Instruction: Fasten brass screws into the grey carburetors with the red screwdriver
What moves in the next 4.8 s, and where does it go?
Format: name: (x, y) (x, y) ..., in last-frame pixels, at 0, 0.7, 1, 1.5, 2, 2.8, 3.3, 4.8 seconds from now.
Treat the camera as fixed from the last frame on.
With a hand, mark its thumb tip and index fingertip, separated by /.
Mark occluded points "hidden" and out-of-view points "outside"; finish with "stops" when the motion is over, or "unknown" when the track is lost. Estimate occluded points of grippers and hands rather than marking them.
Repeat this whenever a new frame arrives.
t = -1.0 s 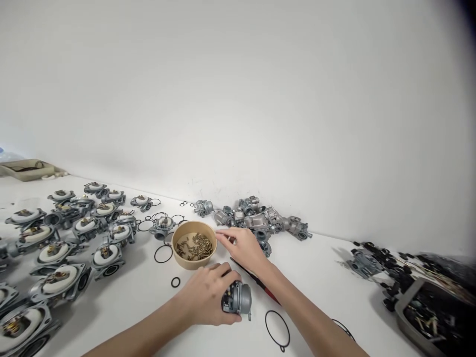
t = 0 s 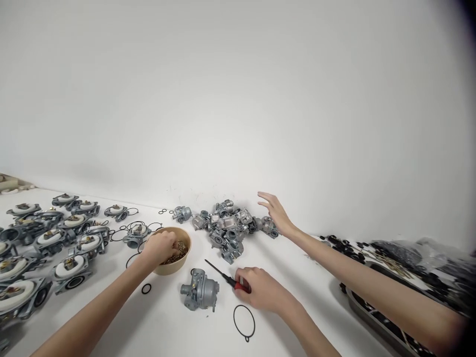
grey carburetor: (181, 213) (181, 213) (181, 213) (181, 213) (181, 213) (181, 213) (181, 213) (316, 247)
pile of grey carburetors: (229, 225) (229, 225) (229, 225) (237, 222) (236, 225) (249, 231) (264, 238) (266, 247)
left hand: (178, 247)/(173, 246) (171, 244)/(171, 249) (174, 237)/(175, 237) (172, 233)/(172, 234) stops
right hand: (243, 289)/(244, 291) (246, 295)/(245, 296) (239, 273)/(236, 270) (197, 226)/(201, 215) (208, 230)/(210, 220) (227, 246)/(216, 223) (250, 260)/(232, 231) (306, 237)/(310, 235)

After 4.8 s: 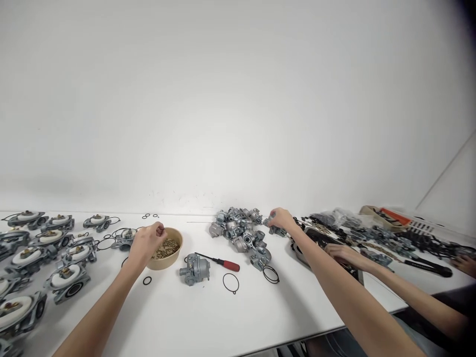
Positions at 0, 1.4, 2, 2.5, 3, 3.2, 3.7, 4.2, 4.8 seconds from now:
grey carburetor: (195, 270) (195, 270) (195, 270) (197, 275) (206, 280) (206, 281) (206, 285) (206, 283) (204, 278)
brass screw: hidden (205, 249) (216, 260) (215, 260) (215, 260) (216, 259) (215, 262) (214, 261) (209, 261)
left hand: (164, 232)/(164, 233) (201, 249)/(204, 250) (210, 263)/(218, 261) (201, 281)/(204, 254) (205, 280)/(214, 260) (203, 280)/(215, 259) (200, 283)/(214, 262) (206, 283)/(214, 263) (206, 279)/(212, 258)
right hand: (267, 218)/(270, 215) (224, 247)/(216, 243) (216, 264)/(213, 264) (217, 260)/(216, 261) (217, 261)/(214, 262) (217, 260)/(214, 260) (216, 262)/(213, 263) (216, 262)/(211, 263) (228, 264)/(232, 268)

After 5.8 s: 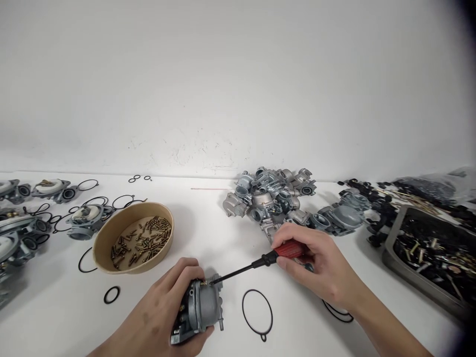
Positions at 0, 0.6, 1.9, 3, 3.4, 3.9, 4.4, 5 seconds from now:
left hand: (199, 313)/(209, 278) (198, 318)/(209, 282) (196, 320)/(208, 282) (197, 320)/(208, 281) (197, 321)/(209, 281) (199, 327)/(206, 287) (200, 326)/(204, 286) (198, 321)/(199, 283)
right hand: (278, 254)/(279, 256) (278, 253)/(279, 254) (273, 254)/(276, 256) (274, 254)/(272, 255) (280, 253)/(271, 254) (282, 251)/(274, 256) (286, 247)/(277, 255) (277, 250)/(275, 258)

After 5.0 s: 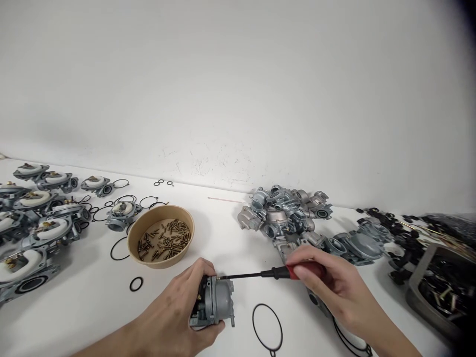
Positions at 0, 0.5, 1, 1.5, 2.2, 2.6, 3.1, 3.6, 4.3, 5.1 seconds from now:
grey carburetor: (213, 301) (213, 307) (213, 304) (212, 305) (211, 300) (211, 300) (211, 301) (209, 295) (204, 295) (180, 267)
red-handled screwdriver: (277, 273) (276, 275) (277, 274) (278, 278) (277, 274) (277, 274) (277, 279) (279, 280) (287, 282) hidden
left hand: (212, 322)/(216, 285) (210, 321)/(219, 288) (210, 317)/(217, 284) (210, 318)/(218, 288) (209, 312)/(219, 284) (208, 312)/(218, 285) (207, 310)/(219, 285) (206, 306)/(215, 277) (195, 298)/(211, 277) (184, 283)/(192, 258)
right hand: (294, 264)/(290, 273) (293, 259)/(289, 274) (292, 270)/(287, 273) (296, 262)/(287, 271) (294, 267)/(289, 275) (293, 266)/(287, 277) (292, 272)/(288, 281) (294, 279)/(288, 281) (291, 262)/(292, 289) (291, 268)/(284, 270)

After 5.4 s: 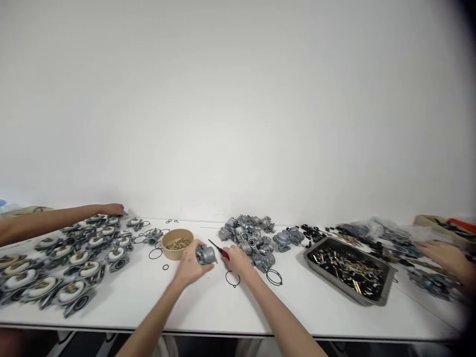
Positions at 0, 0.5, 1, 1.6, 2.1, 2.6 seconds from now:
grey carburetor: (206, 255) (257, 259) (287, 256) (290, 259) (291, 259) (289, 255)
red-handled screwdriver: (221, 251) (192, 269) stops
brown paper bowl of brass screws: (177, 244) (177, 244) (178, 245) (208, 256) stops
left hand: (207, 265)/(202, 250) (216, 268)/(212, 242) (173, 255)/(176, 252) (200, 274)/(203, 259) stops
right hand: (220, 254)/(222, 255) (248, 257)/(253, 243) (281, 257)/(285, 249) (284, 249)/(286, 248) (284, 252)/(287, 248) (286, 258)/(286, 247)

